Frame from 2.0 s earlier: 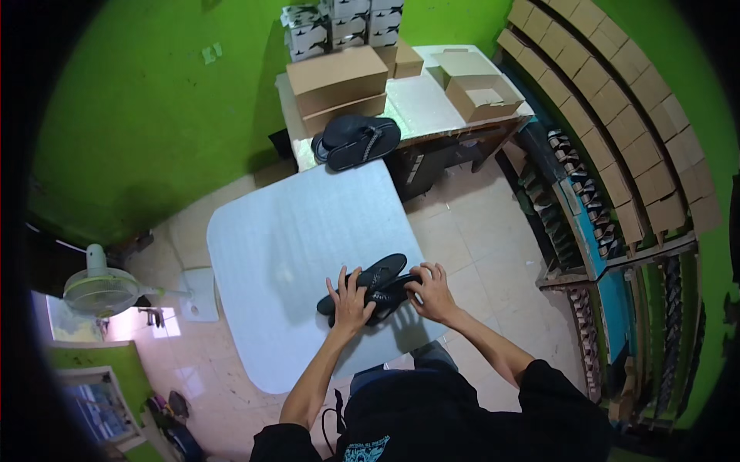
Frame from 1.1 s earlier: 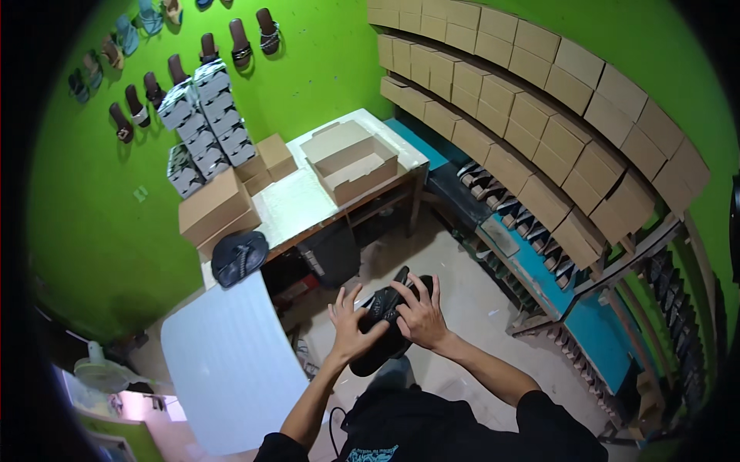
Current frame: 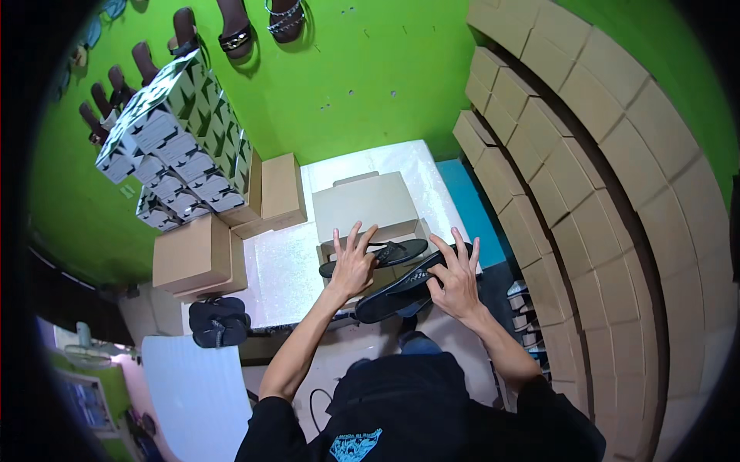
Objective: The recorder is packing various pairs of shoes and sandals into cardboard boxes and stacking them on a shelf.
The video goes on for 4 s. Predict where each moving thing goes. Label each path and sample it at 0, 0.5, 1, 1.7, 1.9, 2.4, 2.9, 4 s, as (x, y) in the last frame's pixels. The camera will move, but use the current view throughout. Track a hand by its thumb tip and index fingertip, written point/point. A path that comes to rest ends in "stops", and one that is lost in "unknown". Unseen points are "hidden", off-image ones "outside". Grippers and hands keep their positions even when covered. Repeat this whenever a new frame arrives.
black flip-flop: (407, 288) (398, 274) (380, 269) (384, 277) (384, 277) (384, 277) (384, 277) hidden
brown cardboard shoebox: (372, 245) (372, 245) (372, 245) (372, 245) (374, 252) (369, 249) (369, 247) (376, 259)
left hand: (374, 266)/(369, 265) (369, 281)/(368, 278) (354, 271)/(352, 261) (328, 286)/(318, 269) (342, 280)/(329, 263) (343, 280)/(321, 264) (340, 280)/(319, 264) (363, 306)/(366, 292)
right hand: (435, 278)/(433, 277) (421, 259)/(425, 260) (390, 259)/(394, 259) (421, 276)/(432, 256) (417, 267)/(430, 248) (408, 251)/(419, 228) (353, 171)/(363, 181) (407, 298)/(401, 273)

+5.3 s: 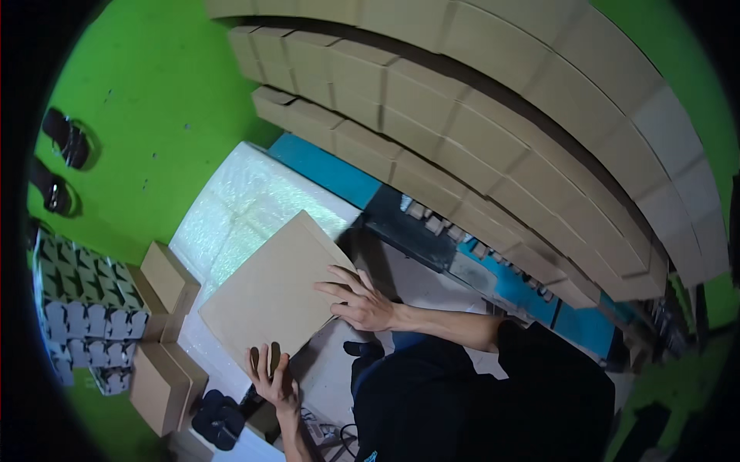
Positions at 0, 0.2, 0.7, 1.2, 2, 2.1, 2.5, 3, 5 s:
brown cardboard shoebox: (281, 295) (335, 314) (462, 350) (514, 395) (588, 411) (599, 406) (655, 386) (696, 349) (418, 324)
left hand: (281, 368)/(287, 355) (330, 384)/(334, 380) (455, 402)/(459, 399) (510, 432)/(511, 432) (580, 436)/(585, 435) (589, 433)/(593, 432) (635, 420)/(638, 419) (678, 377)/(683, 374) (426, 380)/(431, 371)
right hand: (342, 312)/(344, 310) (394, 331)/(398, 331) (498, 354)/(500, 352) (542, 383)/(543, 382) (599, 393)/(606, 388) (608, 390)/(614, 386) (652, 375)/(659, 370) (688, 338)/(695, 335) (467, 312)/(471, 307)

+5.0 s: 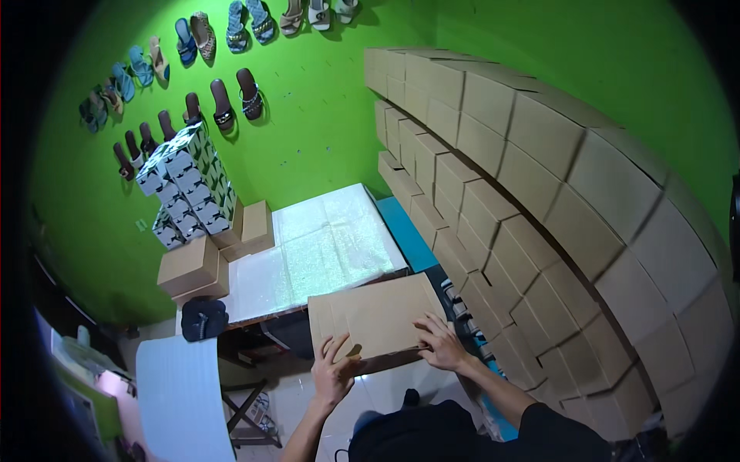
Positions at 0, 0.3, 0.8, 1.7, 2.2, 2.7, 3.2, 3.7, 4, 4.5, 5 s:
brown cardboard shoebox: (376, 323) (357, 278) (354, 254) (366, 256) (347, 250) (348, 258) (356, 253) (353, 260) (352, 279) (383, 373) outside
left hand: (352, 370)/(359, 361) (331, 320)/(338, 308) (326, 275)/(332, 267) (337, 280)/(345, 272) (329, 280)/(333, 272) (335, 290)/(338, 282) (339, 281)/(343, 276) (329, 287)/(332, 281) (326, 309)/(330, 302) (349, 416)/(357, 409) outside
right hand: (423, 353)/(426, 348) (395, 306)/(400, 298) (375, 281)/(382, 275) (386, 283)/(391, 277) (373, 269)/(375, 263) (375, 275)/(378, 270) (381, 270)/(386, 266) (375, 283)/(381, 279) (378, 305)/(385, 301) (419, 403)/(422, 398) outside

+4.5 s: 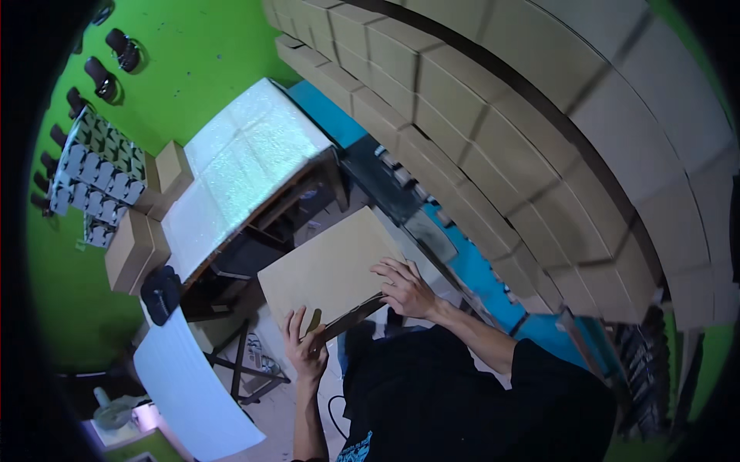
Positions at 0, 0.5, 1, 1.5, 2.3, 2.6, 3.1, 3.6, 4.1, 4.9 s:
brown cardboard shoebox: (335, 275) (414, 372) (487, 405) (528, 366) (546, 345) (543, 337) (544, 334) (549, 334) (549, 334) hidden
left hand: (318, 337)/(323, 327) (403, 419)/(405, 418) (474, 439)/(474, 440) (521, 397)/(523, 395) (532, 384)/(533, 371) (532, 373)/(532, 359) unknown
right hand: (386, 299)/(387, 293) (463, 388)/(468, 385) (517, 412)/(519, 409) (552, 376)/(553, 374) (540, 386)/(543, 365) (537, 376)/(543, 357) (538, 370)/(544, 352) (519, 388)/(525, 365) (409, 393)/(404, 368) (187, 292)/(171, 275)

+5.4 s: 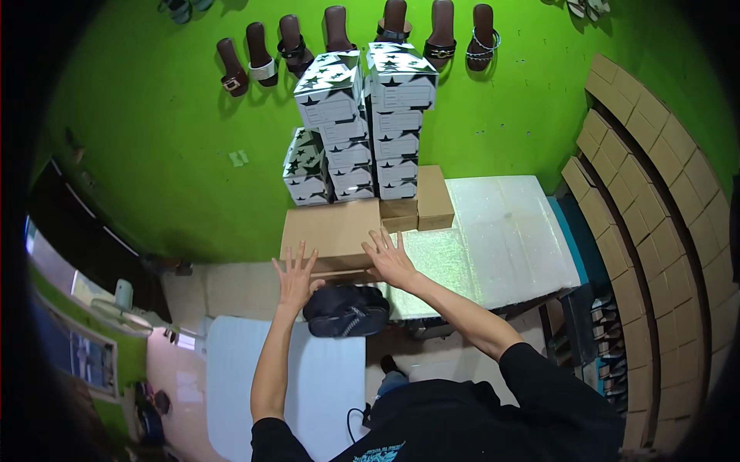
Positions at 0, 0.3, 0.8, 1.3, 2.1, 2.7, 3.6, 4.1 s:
brown cardboard shoebox: (332, 236) (334, 235) (340, 232) (486, 256) (505, 264) (497, 245) (502, 256) (502, 251)
left hand: (322, 283)/(315, 251) (316, 274)/(311, 245) (319, 277)/(316, 247) (471, 293)/(469, 268) (513, 293)/(500, 266) (499, 266)/(482, 240) (500, 284)/(499, 259) (503, 279)/(499, 263)
right hand: (370, 272)/(366, 244) (361, 270)/(359, 244) (374, 267)/(372, 241) (514, 289)/(516, 268) (503, 236)/(502, 235) (524, 235)/(519, 228) (525, 263)/(523, 255) (526, 260)/(522, 254)

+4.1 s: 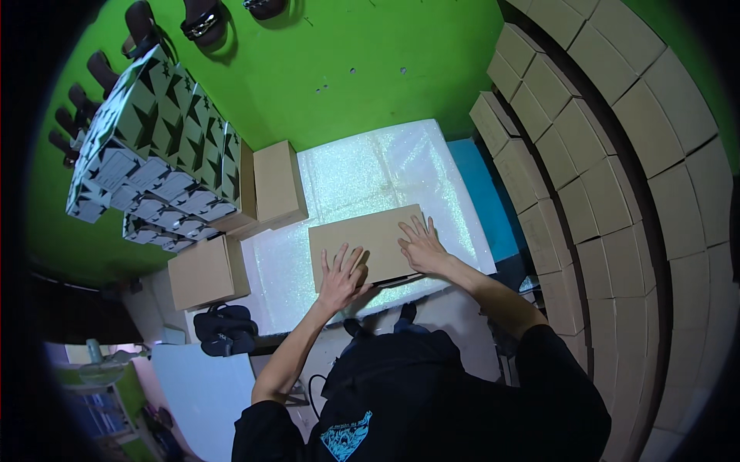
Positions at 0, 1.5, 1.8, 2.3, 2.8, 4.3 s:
brown cardboard shoebox: (368, 247) (371, 234) (376, 243) (384, 252) (385, 251) (391, 251)
left hand: (369, 286)/(361, 267) (325, 266)/(317, 265) (326, 282)/(323, 281) (344, 296)/(335, 294) (364, 315)/(336, 293) (235, 344)/(218, 321)
right hand: (405, 253)/(403, 242) (420, 240)/(429, 228) (443, 245)/(444, 242) (443, 261)/(451, 249) (435, 294)/(454, 248) (250, 342)/(243, 319)

